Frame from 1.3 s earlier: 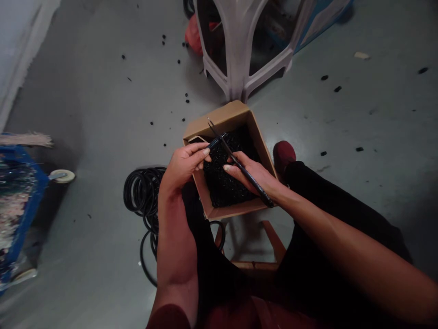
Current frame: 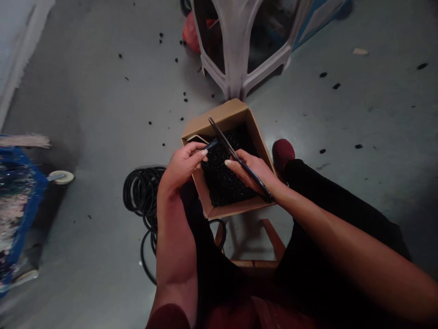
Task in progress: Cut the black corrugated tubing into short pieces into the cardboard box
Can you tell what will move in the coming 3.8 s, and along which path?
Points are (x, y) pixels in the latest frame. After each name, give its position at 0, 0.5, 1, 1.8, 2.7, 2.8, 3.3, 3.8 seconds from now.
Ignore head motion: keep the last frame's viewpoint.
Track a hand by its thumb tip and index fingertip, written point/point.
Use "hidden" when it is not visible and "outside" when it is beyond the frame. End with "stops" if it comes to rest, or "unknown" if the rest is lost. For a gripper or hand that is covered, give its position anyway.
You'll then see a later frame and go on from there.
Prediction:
black-handled scissors: (238, 159) (235, 160) (233, 165) (233, 165) (234, 166) stops
short black corrugated tubing piece: (209, 146) (200, 135) (204, 137) (208, 142) (211, 143) (211, 143) (210, 147) (211, 151)
left hand: (208, 152)/(210, 150) (200, 142)/(200, 137) (203, 145)/(203, 140) (208, 148)/(210, 143) (211, 150)/(214, 146) (210, 149)/(212, 145) (211, 152)/(211, 164) (214, 156)/(217, 157)
right hand: (226, 162)/(232, 166) (224, 166)/(227, 164) (220, 172)/(223, 167) (221, 172)/(225, 167) (224, 169)/(226, 168) stops

